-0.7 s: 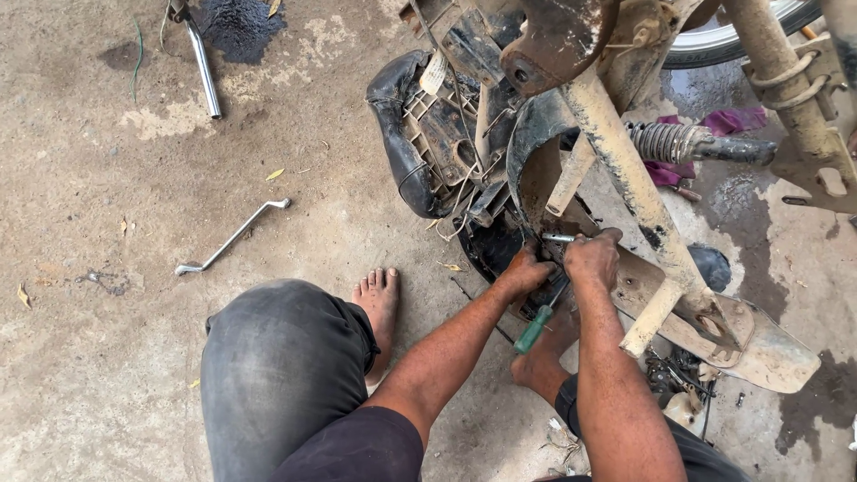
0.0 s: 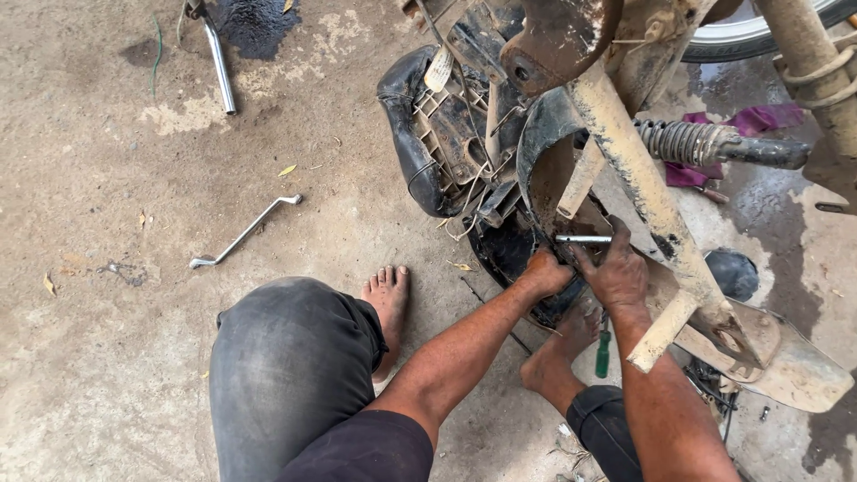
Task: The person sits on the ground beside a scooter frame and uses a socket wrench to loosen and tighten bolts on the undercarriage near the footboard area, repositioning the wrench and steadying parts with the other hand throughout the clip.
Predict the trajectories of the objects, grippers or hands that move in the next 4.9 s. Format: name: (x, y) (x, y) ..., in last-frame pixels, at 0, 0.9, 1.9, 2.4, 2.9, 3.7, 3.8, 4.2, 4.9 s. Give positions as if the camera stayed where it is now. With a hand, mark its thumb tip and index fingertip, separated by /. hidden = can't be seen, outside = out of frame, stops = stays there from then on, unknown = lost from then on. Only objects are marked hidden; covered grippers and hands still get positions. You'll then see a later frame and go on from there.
green-handled screwdriver: (604, 341) (568, 337) (579, 335) (586, 350) (558, 302) (557, 303) (552, 306) (560, 331) (577, 348)
left hand: (569, 271)/(551, 251) (552, 261)/(535, 236) (551, 256)/(540, 235) (551, 256)/(542, 234) (552, 256)/(547, 238) (554, 255)/(550, 238) (555, 253)/(552, 237) (571, 251)/(553, 230) (578, 232)/(550, 242)
right hand: (574, 249)/(618, 222) (599, 235)/(619, 240) (593, 231)/(610, 225) (599, 238)/(628, 217) (604, 236)/(608, 229) (597, 239)/(633, 236) (593, 237)/(629, 237) (585, 241)/(629, 240) (587, 253)/(622, 246)

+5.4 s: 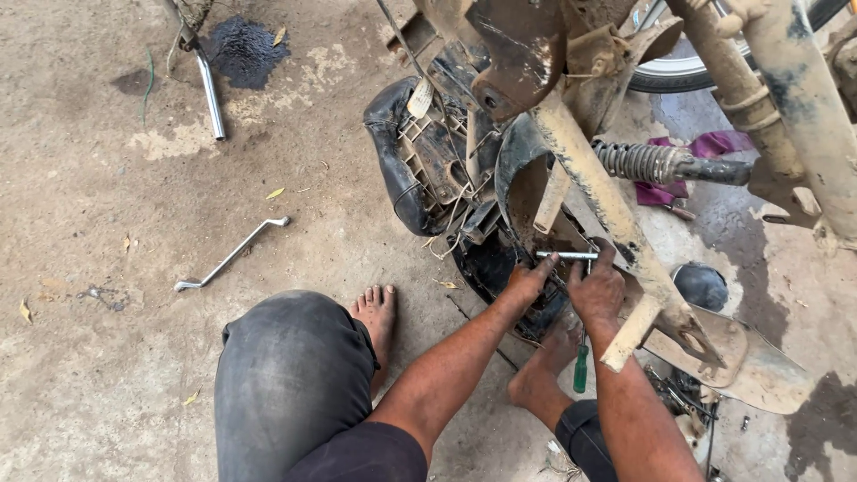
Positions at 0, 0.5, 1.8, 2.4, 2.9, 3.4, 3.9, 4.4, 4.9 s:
silver tubular socket wrench: (566, 254) (562, 256) (551, 253) (543, 255) (561, 258) (580, 261) (561, 260) (543, 259) (586, 257)
green-handled screwdriver: (583, 356) (527, 343) (516, 333) hidden hidden hidden (514, 359) (526, 390) hidden
left hand: (553, 259)/(528, 265) (538, 276)/(527, 258) (530, 264)/(519, 248) (538, 274)/(528, 249) (545, 269)/(548, 268) (533, 246)/(542, 265) (520, 249)/(541, 270) (556, 281)/(542, 262) (551, 288)/(540, 275)
right hand: (578, 263)/(607, 245) (583, 247)/(587, 249) (568, 238)/(581, 247) (554, 250)/(579, 263) (559, 255)/(586, 253) (563, 249)/(579, 264) (551, 260)/(571, 269) (557, 257)/(576, 265) (563, 254)/(590, 255)

